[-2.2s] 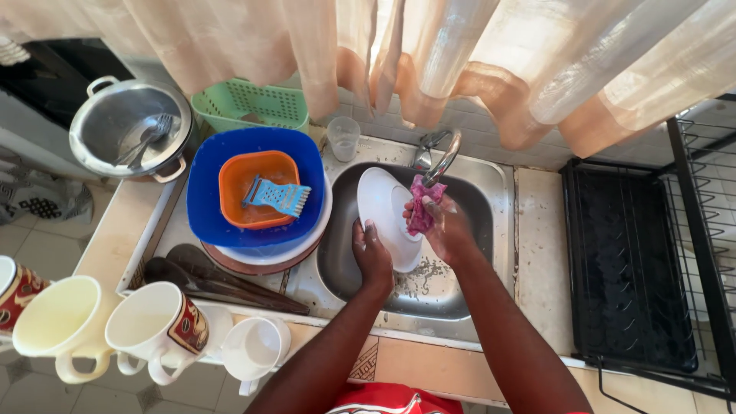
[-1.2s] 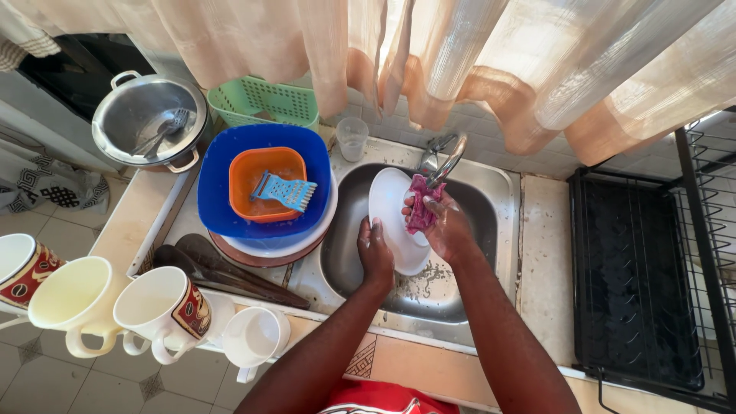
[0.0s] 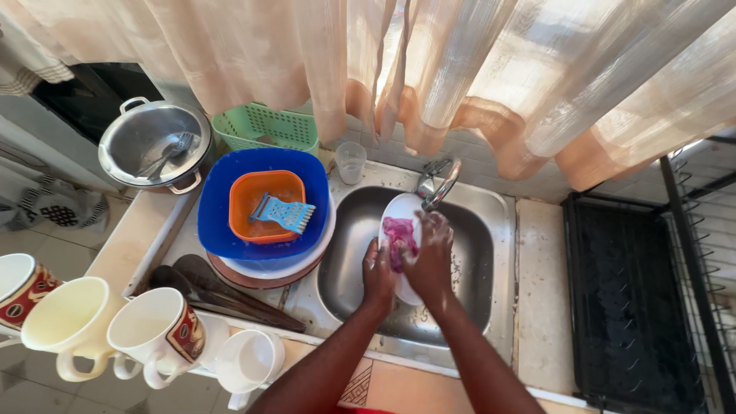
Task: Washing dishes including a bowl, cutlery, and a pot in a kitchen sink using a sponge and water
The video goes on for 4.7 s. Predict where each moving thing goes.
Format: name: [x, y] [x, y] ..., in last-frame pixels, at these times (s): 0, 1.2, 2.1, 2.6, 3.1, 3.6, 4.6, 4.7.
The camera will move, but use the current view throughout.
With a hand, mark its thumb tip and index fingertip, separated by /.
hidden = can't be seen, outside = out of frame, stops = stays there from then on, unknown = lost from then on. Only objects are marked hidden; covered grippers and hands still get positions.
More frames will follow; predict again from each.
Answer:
white bowl: [407, 246] [430, 247] [446, 270] [440, 261] [437, 259] [442, 259] [439, 267] [435, 267]
pink scrubbing cloth: [399, 239] [417, 278] [416, 229] [436, 249] [458, 269] [422, 261] hidden hidden
left hand: [386, 240]/[396, 241] [377, 239]/[388, 239] [397, 241]/[408, 250] [393, 237]/[403, 247] [389, 235]/[401, 245] [392, 242]/[405, 255] stops
right hand: [404, 246]/[419, 211] [417, 296]/[411, 260] [417, 242]/[412, 223] [407, 299]/[398, 266] [456, 281]/[464, 254] [390, 298]/[426, 242] [401, 248]/[400, 226] [400, 232]/[403, 212]

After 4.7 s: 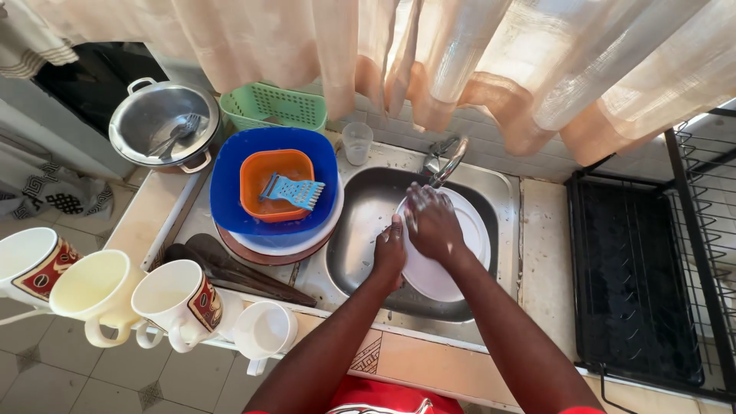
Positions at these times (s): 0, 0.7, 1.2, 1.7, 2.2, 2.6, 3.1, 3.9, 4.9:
white bowl: [443, 244] [442, 240] [453, 248] [453, 254] [456, 272] [459, 271] [457, 261] [459, 256] [455, 252]
pink scrubbing cloth: hidden [470, 242] [468, 266] [415, 278] [428, 232] [455, 230] [491, 227] [416, 280] [504, 238]
left hand: [398, 214]/[415, 233] [394, 215]/[410, 225] [401, 219]/[414, 229] [405, 222]/[417, 232] [419, 228]/[436, 246] [411, 225]/[440, 245] [413, 222]/[429, 240] [405, 220]/[423, 234] [411, 219]/[417, 231]
right hand: [406, 213]/[409, 193] [476, 224]/[476, 210] [477, 269]/[477, 254] [414, 274]/[420, 243] [435, 222]/[444, 196] [415, 231]/[428, 204] [488, 214]/[484, 209] [419, 260]/[435, 228] [506, 239]/[501, 239]

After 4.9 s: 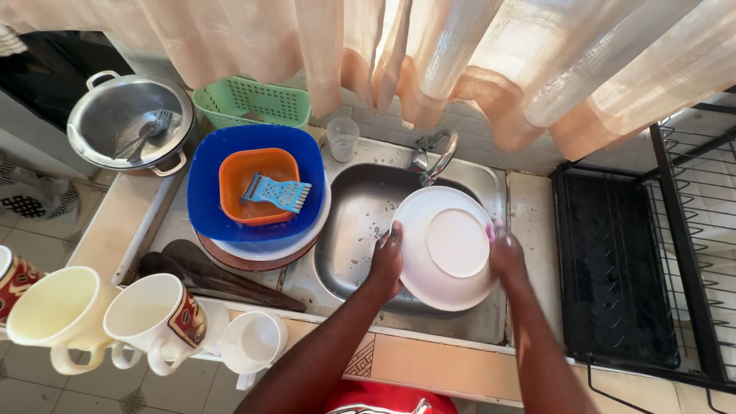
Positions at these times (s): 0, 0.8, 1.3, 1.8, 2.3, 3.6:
white bowl: [445, 248] [455, 255] [438, 289] [427, 284] [424, 287] [427, 292]
pink scrubbing cloth: [492, 232] [426, 287] [458, 260] [479, 271] [483, 258] [440, 297]
left hand: [400, 218]/[405, 228] [409, 241]/[425, 244] [401, 265]/[417, 283] [380, 263]/[388, 270] [371, 281]/[387, 281] [370, 280]/[365, 277]
right hand: [495, 234]/[488, 233] [435, 271]/[445, 239] [455, 257]/[459, 245] [483, 235]/[481, 247] [468, 263]/[479, 252] [452, 315]/[439, 297]

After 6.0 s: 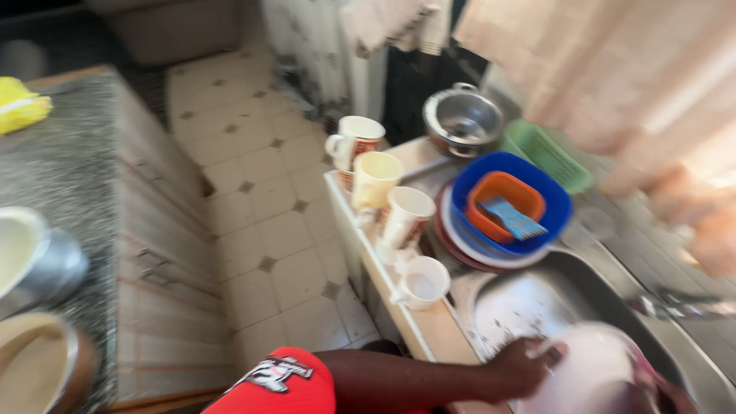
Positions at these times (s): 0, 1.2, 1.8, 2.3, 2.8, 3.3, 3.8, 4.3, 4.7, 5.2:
white bowl: [587, 374] [603, 382] [605, 367] [603, 365] [595, 345] [585, 329] [602, 353] [581, 341] [610, 369] [648, 412]
pink scrubbing cloth: hidden [635, 323] [606, 299] [614, 296] [654, 310] [629, 350] [636, 341] [641, 334] outside outside
left hand: [567, 342]/[562, 361] [574, 319]/[586, 341] [576, 309]/[588, 328] [567, 304]/[572, 320] [564, 294]/[559, 313] [547, 281]/[546, 285] [544, 298]/[579, 324] [555, 295]/[554, 311] [544, 298]/[548, 318] [566, 344]/[594, 366]

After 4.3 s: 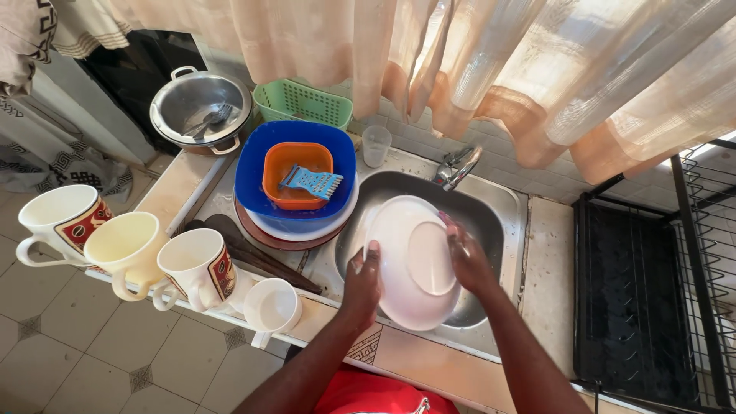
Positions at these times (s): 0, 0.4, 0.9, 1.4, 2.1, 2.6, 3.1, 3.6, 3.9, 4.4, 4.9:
white bowl: [414, 262] [442, 267] [477, 278] [485, 290] [446, 269] [438, 259] [450, 272] [448, 282] [433, 261] [450, 286] [454, 295]
pink scrubbing cloth: [446, 220] [503, 253] [551, 271] [512, 269] [465, 267] [419, 284] [418, 266] [435, 246] [422, 297] [412, 248] [435, 236]
left hand: [375, 243]/[386, 251] [369, 251]/[388, 256] [407, 273]/[435, 268] [416, 297]/[419, 273] [412, 295]/[393, 267] [410, 293]/[393, 253] [410, 303]/[404, 264] [410, 312]/[411, 278] [394, 299]/[390, 255] [401, 314]/[404, 280] [406, 319]/[411, 287]
right hand: [451, 226]/[441, 218] [503, 257]/[504, 257] [558, 272]/[562, 276] [545, 277]/[555, 276] [489, 276]/[486, 274] [415, 298]/[413, 289] [418, 278]/[414, 277] [449, 258]/[432, 254] [422, 300]/[417, 301] [425, 258]/[411, 243] [440, 242]/[428, 237]

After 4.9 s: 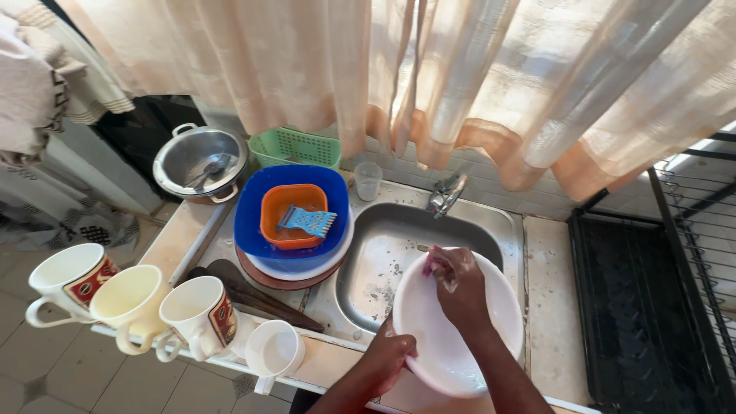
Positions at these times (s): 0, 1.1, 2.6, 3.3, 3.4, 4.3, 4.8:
white bowl: [457, 322] [439, 333] [439, 300] [448, 305] [447, 311] stops
pink scrubbing cloth: [431, 265] [399, 275] [449, 341] [408, 276] [413, 275] [426, 262] [409, 284]
left hand: [411, 352]/[414, 318] [391, 361]/[397, 327] [403, 334]/[392, 296] [408, 341]/[405, 308] [406, 342]/[402, 308] [405, 347]/[403, 312] [405, 348]/[403, 315]
right hand: [437, 269]/[424, 266] [402, 271]/[398, 270] [452, 341]/[448, 345] [426, 285]/[401, 286] [422, 284]/[403, 285] [435, 278]/[418, 270] [425, 290]/[409, 286]

